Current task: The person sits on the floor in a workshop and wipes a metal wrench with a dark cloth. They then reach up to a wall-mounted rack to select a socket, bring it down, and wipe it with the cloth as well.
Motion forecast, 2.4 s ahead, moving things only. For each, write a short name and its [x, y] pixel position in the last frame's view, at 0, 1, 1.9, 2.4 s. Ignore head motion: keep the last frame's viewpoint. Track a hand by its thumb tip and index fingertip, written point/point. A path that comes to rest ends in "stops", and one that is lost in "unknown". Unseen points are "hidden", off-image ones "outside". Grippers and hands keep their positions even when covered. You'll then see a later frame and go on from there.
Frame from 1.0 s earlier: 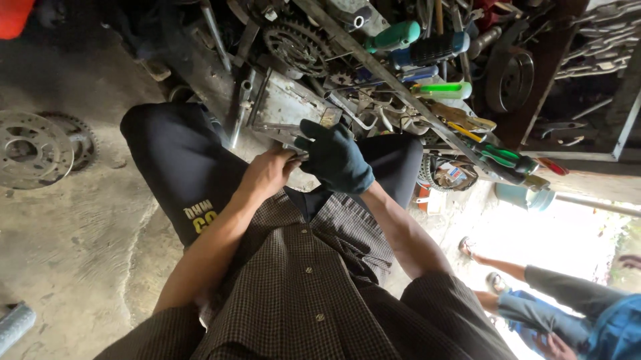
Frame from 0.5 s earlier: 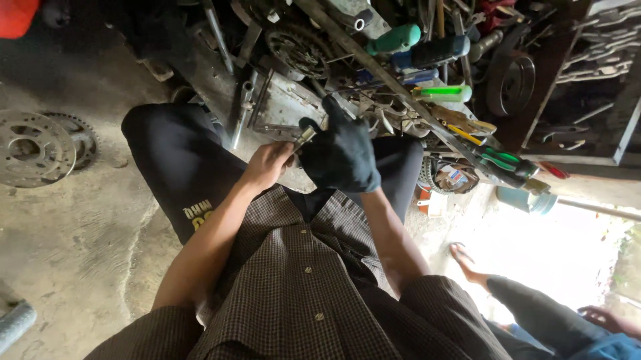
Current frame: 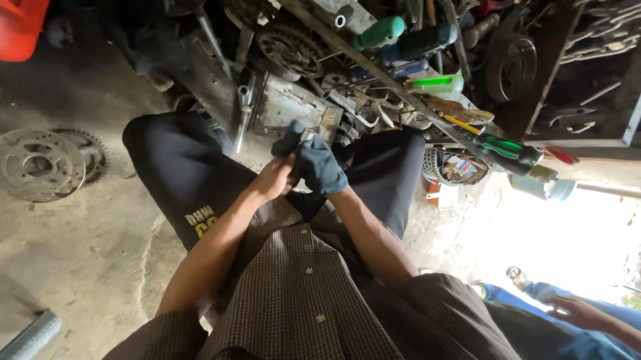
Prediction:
metal socket wrench: [299, 150] [295, 148] [268, 146] [266, 130]
dark cloth: [316, 162] [318, 155] [310, 165] [302, 152]
left hand: [293, 155]/[292, 170] [291, 146]/[293, 160] [268, 133]/[265, 142] [267, 131]/[269, 125]
right hand: [295, 164]/[296, 159] [294, 155]/[293, 133] [302, 162]/[293, 150] [278, 151]/[281, 131]

